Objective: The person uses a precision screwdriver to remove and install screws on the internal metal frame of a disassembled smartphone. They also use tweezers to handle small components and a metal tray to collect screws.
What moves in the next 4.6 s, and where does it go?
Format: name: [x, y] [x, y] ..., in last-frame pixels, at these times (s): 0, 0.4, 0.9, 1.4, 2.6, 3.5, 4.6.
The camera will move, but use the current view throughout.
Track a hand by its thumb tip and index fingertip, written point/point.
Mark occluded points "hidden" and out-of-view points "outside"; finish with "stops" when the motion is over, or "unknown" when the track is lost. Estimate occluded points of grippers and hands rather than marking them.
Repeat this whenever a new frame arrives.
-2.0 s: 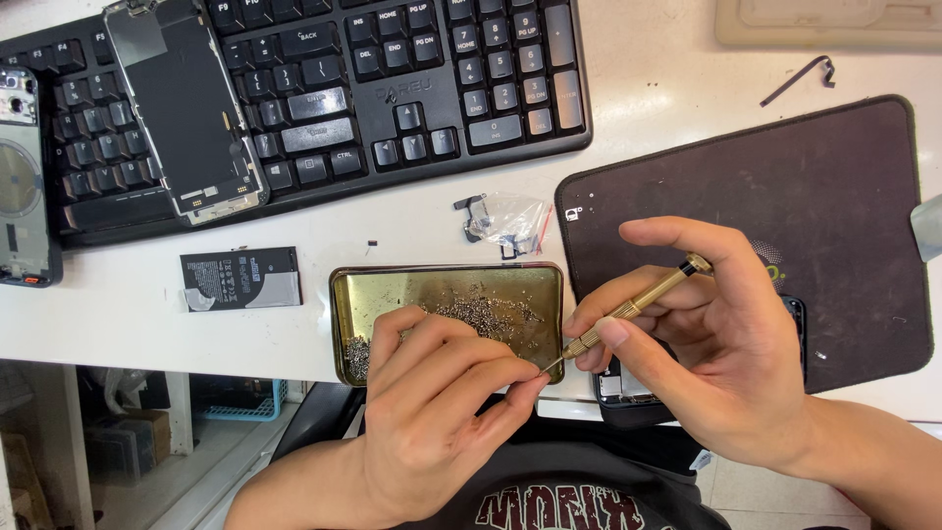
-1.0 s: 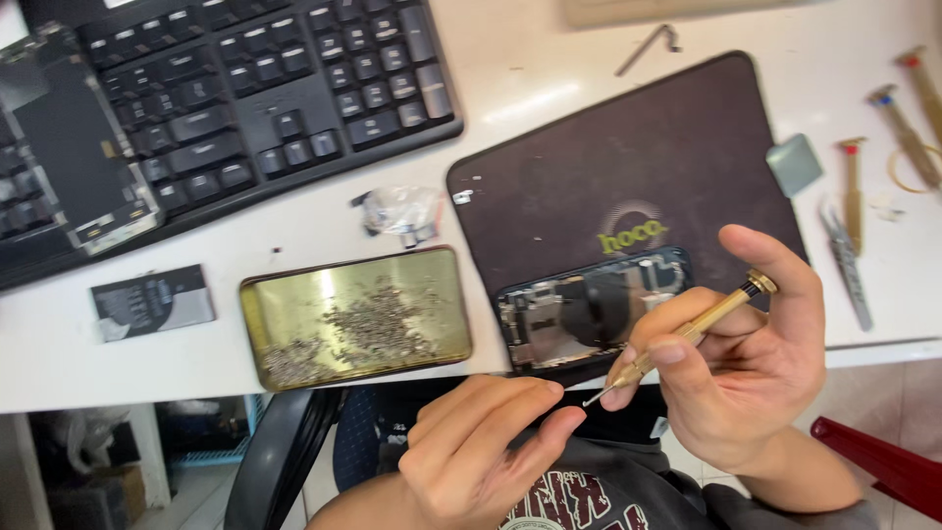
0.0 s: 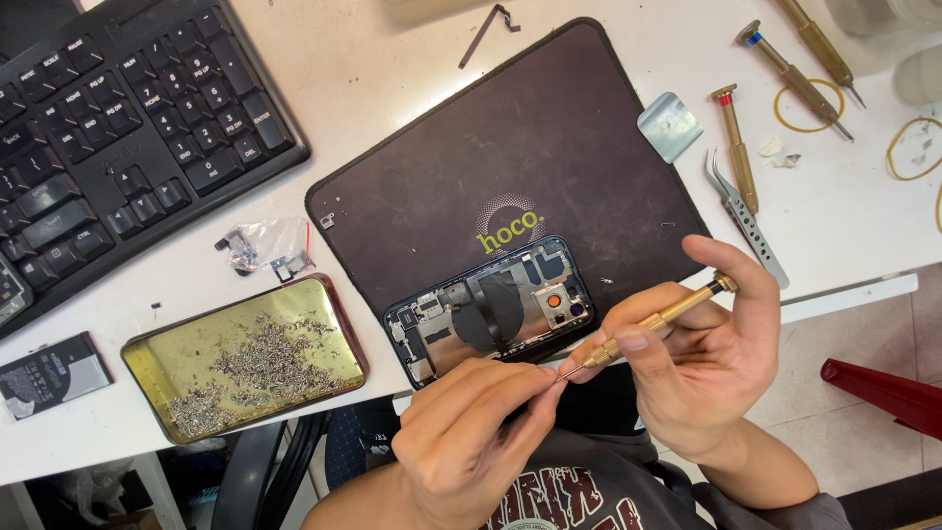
gold precision screwdriver with black cap: [652, 324] [655, 332] [669, 336] [583, 355] [522, 342] [497, 336] [500, 352]
left hand: [561, 381]/[544, 364] [558, 378]/[542, 364] [562, 393]/[531, 350] [505, 361]/[457, 273] [512, 355]/[440, 268] [497, 353]/[447, 273] [485, 356]/[452, 290]
right hand: [630, 321]/[694, 234] [628, 332]/[704, 257] [659, 340]/[719, 270] [571, 364]/[608, 368] [503, 355]/[510, 346] [490, 356]/[487, 338] [485, 363]/[474, 339]

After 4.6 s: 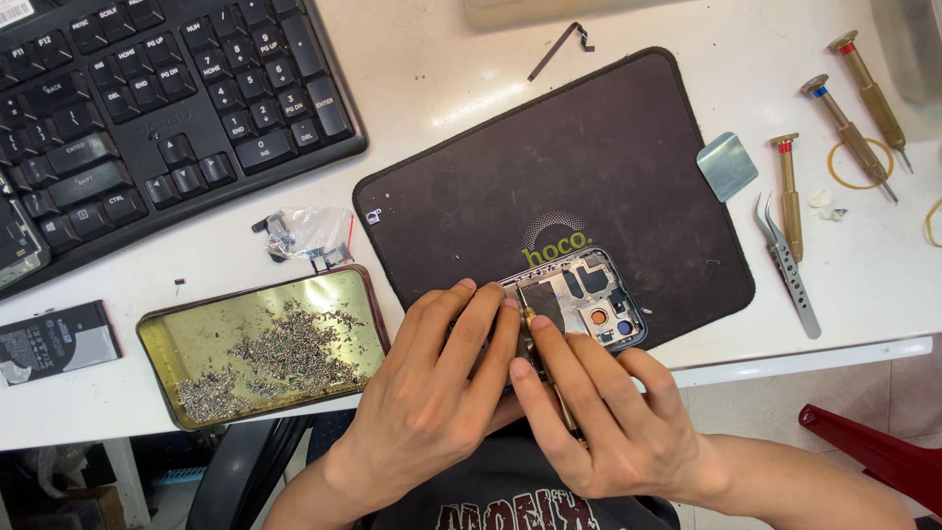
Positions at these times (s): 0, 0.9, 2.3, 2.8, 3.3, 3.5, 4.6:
gold precision screwdriver with black cap: [551, 374] [549, 362] [543, 346] [540, 341] [542, 340] [545, 342] [691, 409]
left hand: [532, 376]/[507, 307] [535, 380]/[503, 303] [527, 375]/[505, 306] [502, 352]/[507, 299] [527, 375]/[505, 305] [527, 381]/[506, 312] [523, 389]/[509, 305]
right hand: [532, 383]/[527, 358] [537, 377]/[532, 345] [535, 373]/[522, 342] [537, 382]/[519, 343] [538, 377]/[527, 347] [548, 368]/[538, 335] [697, 411]/[724, 387]

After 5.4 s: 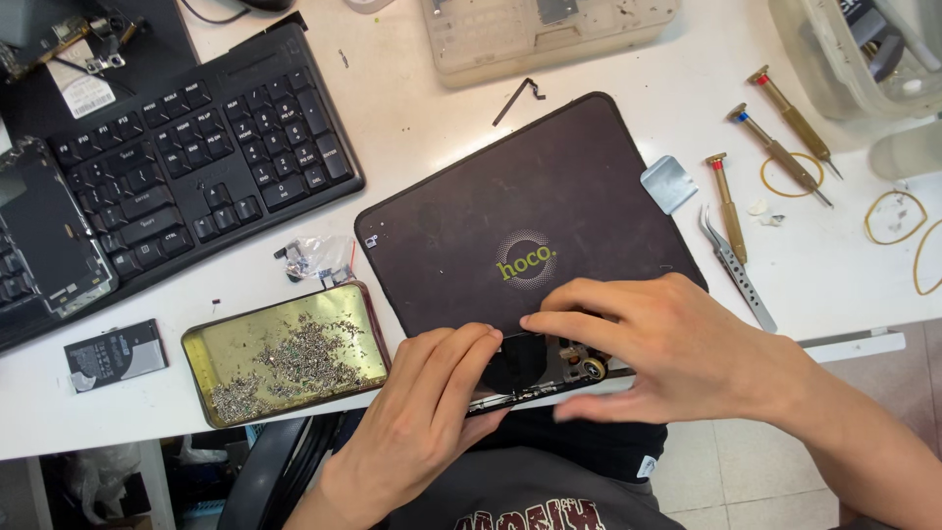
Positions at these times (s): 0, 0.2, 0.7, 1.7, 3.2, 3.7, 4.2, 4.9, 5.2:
gold precision screwdriver with black cap: [590, 367] [576, 367] [580, 357] [593, 357] [582, 380] [578, 381] [574, 380] [568, 363] [562, 322]
left hand: [492, 422]/[493, 334] [495, 422]/[490, 328] [497, 417]/[487, 326] [498, 414]/[488, 325] [495, 416]/[486, 331] [495, 414]/[484, 332] [497, 416]/[485, 331] [498, 419]/[483, 322] [510, 430]/[478, 318]
right hand: [568, 409]/[538, 323] [567, 413]/[530, 313] [566, 410]/[527, 321] [538, 348]/[537, 305] [532, 338]/[519, 312] [531, 343]/[524, 317] [529, 340]/[523, 317] [525, 330]/[526, 310] [524, 320]/[521, 308]

